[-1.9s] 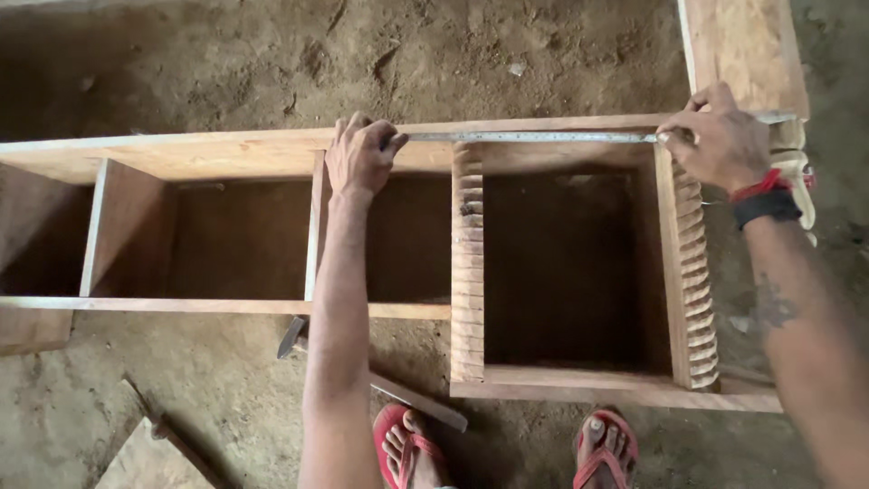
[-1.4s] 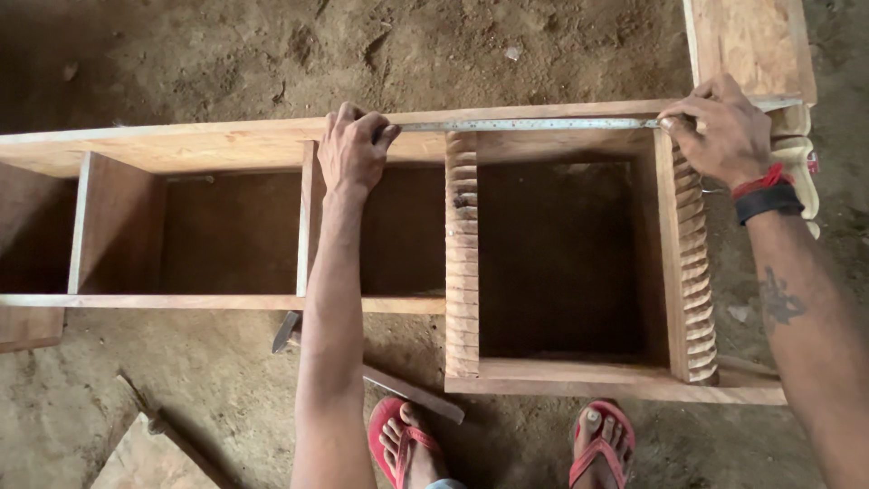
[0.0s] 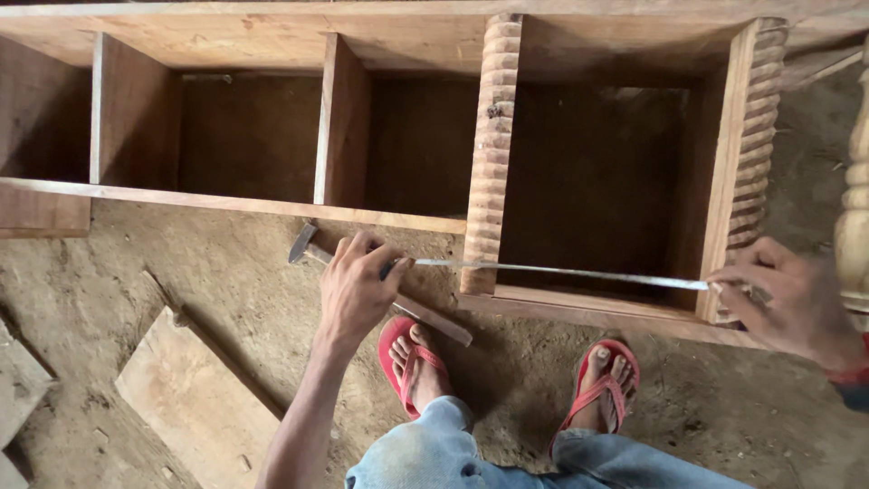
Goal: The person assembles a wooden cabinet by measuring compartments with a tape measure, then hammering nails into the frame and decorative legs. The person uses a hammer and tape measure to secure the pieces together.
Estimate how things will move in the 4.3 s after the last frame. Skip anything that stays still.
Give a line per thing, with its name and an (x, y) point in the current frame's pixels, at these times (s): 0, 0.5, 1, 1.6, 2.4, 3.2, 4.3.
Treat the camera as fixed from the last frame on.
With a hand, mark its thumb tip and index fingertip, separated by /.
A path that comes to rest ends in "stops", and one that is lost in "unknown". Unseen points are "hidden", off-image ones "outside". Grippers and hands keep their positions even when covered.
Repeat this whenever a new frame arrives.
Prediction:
blue tape measure: (386, 268) (386, 272) (382, 271) (384, 273) (339, 322) hidden hidden
wooden-handled hammer: (384, 292) (384, 292) (384, 292) (384, 292) (384, 292) (342, 294) (646, 118)
left hand: (408, 263)/(401, 255) (406, 268)/(401, 262) (406, 269)/(400, 262) (405, 271)/(400, 263) (363, 308)/(325, 292) (344, 275)/(317, 274) (561, 197)/(545, 169)
right hand: (714, 289)/(721, 276) (714, 317)/(719, 300) (715, 317)/(714, 300) (718, 316)/(714, 301) (704, 129)/(771, 106) (706, 131)/(745, 124) (679, 154)/(722, 143)

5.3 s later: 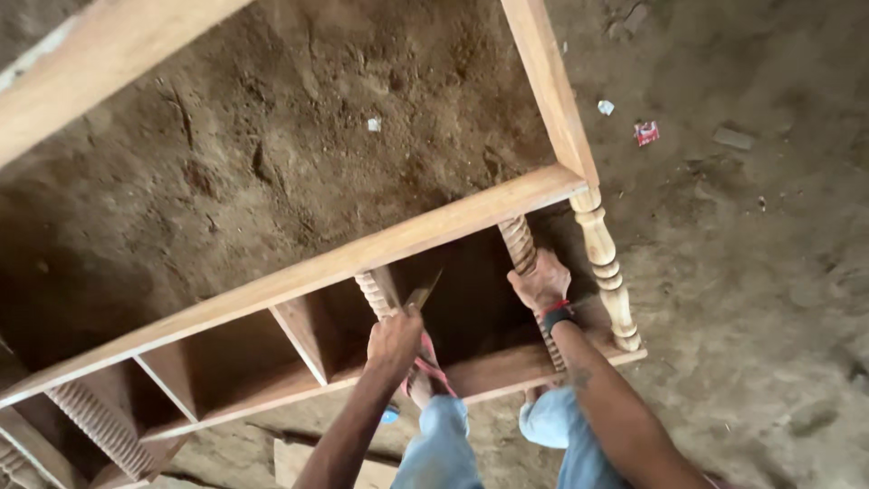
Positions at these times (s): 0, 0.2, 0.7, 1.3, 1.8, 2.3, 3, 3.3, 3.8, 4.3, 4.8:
wooden-handled hammer: (409, 319) (400, 311) (412, 305) (403, 346) (443, 390) (440, 391) (437, 335) (451, 331) (454, 281) (395, 300) (331, 254)
left hand: (409, 326)/(407, 312) (407, 329)/(406, 312) (441, 301)/(438, 291) (431, 308)/(435, 321) (466, 333)/(465, 334) (459, 335)/(463, 327) (462, 292)/(460, 296) (472, 272)/(473, 275) (467, 246)/(470, 247) (417, 300)/(417, 287) (381, 268)/(380, 265)
right hand: (513, 266)/(530, 256) (518, 269)/(535, 260) (527, 256)/(545, 244) (523, 267)/(545, 243) (526, 265)/(545, 248) (514, 266)/(539, 249) (495, 226)/(530, 213) (551, 243)/(571, 221) (530, 190)/(526, 176) (514, 173)/(507, 162) (515, 174)/(517, 167)

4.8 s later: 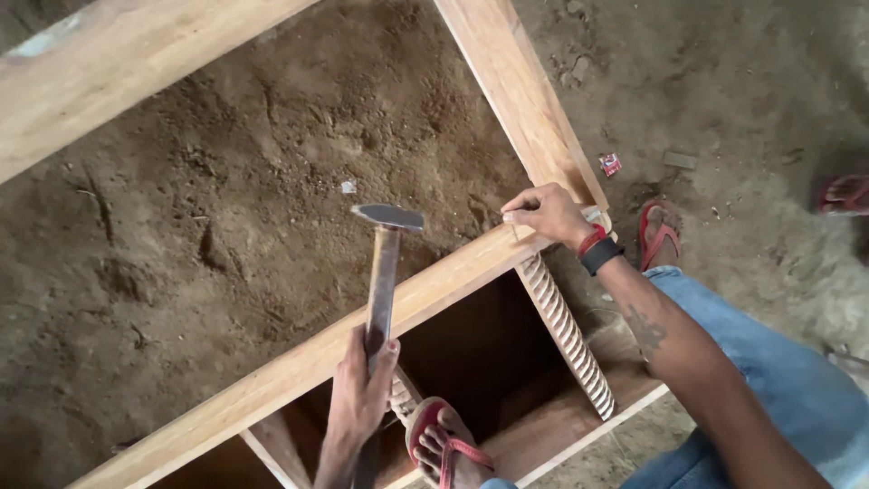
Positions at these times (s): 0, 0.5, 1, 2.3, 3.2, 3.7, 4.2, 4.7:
wooden-handled hammer: (377, 326) (410, 301) (419, 282) (419, 286) (423, 289) (402, 271) (363, 241) (303, 190)
left hand: (393, 344)/(387, 342) (421, 301)/(413, 286) (433, 279)/(422, 255) (430, 287)/(423, 260) (425, 266)/(423, 265) (415, 251)/(415, 248) (377, 225)/(386, 229) (340, 187)/(344, 199)
right hand: (507, 218)/(505, 212) (507, 225)/(506, 219) (505, 229)/(505, 221) (504, 232)/(499, 208) (509, 234)/(499, 194) (509, 235)/(497, 193) (577, 164)/(600, 140) (559, 174)/(578, 167)

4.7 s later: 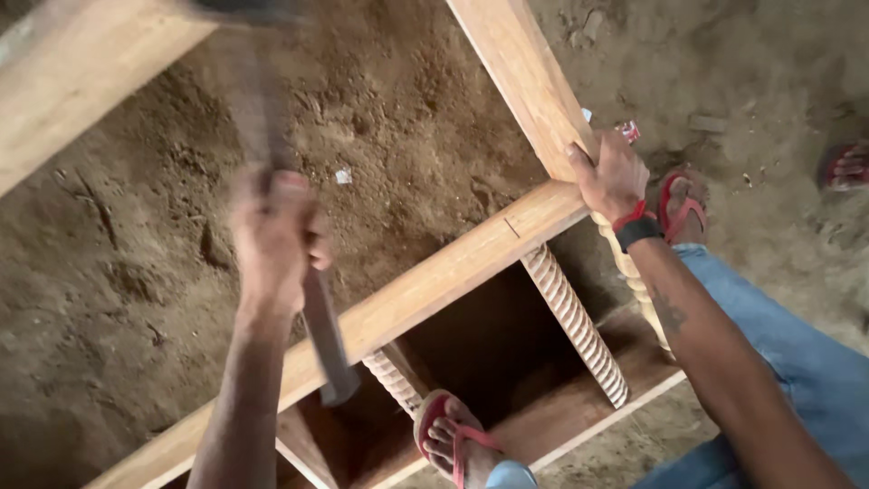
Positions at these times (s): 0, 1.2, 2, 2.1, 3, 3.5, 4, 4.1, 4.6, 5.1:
wooden-handled hammer: (285, 197) (387, 265) (425, 297) (395, 271) (406, 302) (387, 284) (386, 275) (252, 170) (241, 158) (236, 172)
left hand: (324, 190)/(331, 202) (394, 259)/(396, 261) (434, 273)/(425, 281) (398, 259)/(400, 270) (397, 280)/(392, 244) (403, 306)/(401, 269) (386, 295)/(387, 261) (303, 211)/(296, 192) (287, 193)/(291, 172) (290, 202)/(279, 175)

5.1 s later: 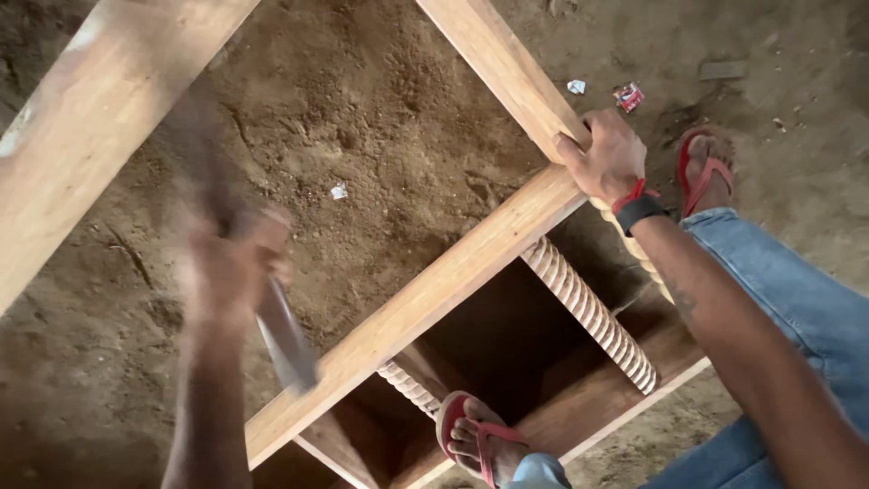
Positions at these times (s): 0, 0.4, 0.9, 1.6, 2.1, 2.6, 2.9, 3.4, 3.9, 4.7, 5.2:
wooden-handled hammer: (228, 211) (357, 277) (349, 279) (317, 235) (362, 257) (389, 280) (301, 228) (428, 294) (443, 264) (390, 352) outside
left hand: (283, 230)/(271, 205) (369, 293)/(365, 274) (367, 295)/(354, 273) (344, 235)/(336, 218) (364, 249)/(363, 261) (399, 279)/(380, 272) (362, 260)/(336, 249) (441, 319)/(422, 302) (466, 274)/(444, 273) (421, 360)/(382, 367) outside
right hand: (558, 141)/(581, 129) (559, 141)/(582, 128) (561, 146)/(584, 132) (563, 148)/(584, 133) (564, 146)/(585, 135) (564, 146)/(584, 134) (564, 147)/(586, 135) (561, 143)/(585, 130) (547, 141)/(570, 120) (538, 129)/(534, 112) (517, 118)/(511, 87)

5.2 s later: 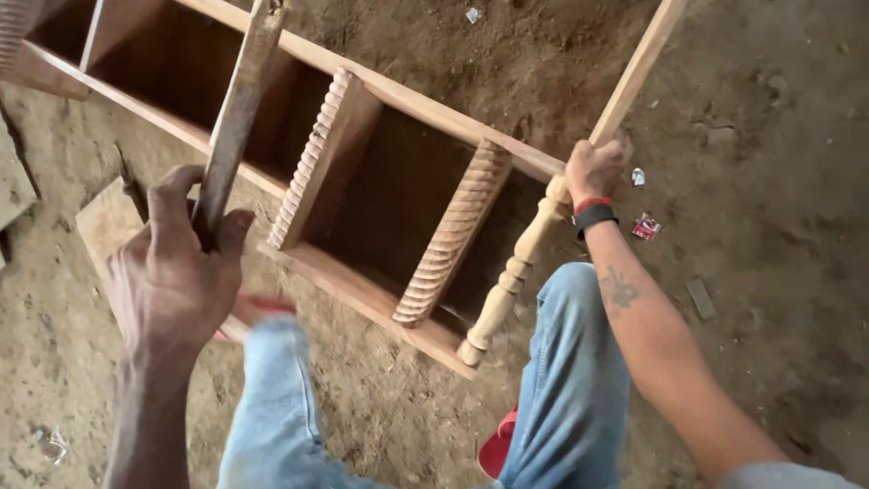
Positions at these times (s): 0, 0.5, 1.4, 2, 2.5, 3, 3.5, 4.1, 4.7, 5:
wooden-handled hammer: (228, 143) (335, 203) (334, 252) (242, 252) (229, 268) (269, 273) (333, 290) (426, 286) (421, 276) (413, 271)
thin metal nail: hidden hidden hidden hidden hidden (525, 203) (480, 208) (482, 210) (471, 209) (473, 208)
left hand: (246, 207)/(200, 169) (352, 242)/(327, 210) (348, 269)/(336, 245) (259, 260)/(253, 253) (239, 260)/(233, 257) (283, 270)/(277, 265) (340, 307)/(334, 279) (418, 322)/(408, 286) (415, 314)/(405, 283) (410, 314)/(400, 285)
right hand: (591, 136)/(615, 123) (589, 133)/(627, 107) (614, 274)/(613, 261) (554, 300)/(547, 288) (586, 285)/(584, 274) (529, 206)/(533, 200) (483, 208)/(483, 201) (483, 211)/(486, 202) (475, 212)/(478, 201) (474, 211)/(478, 202)

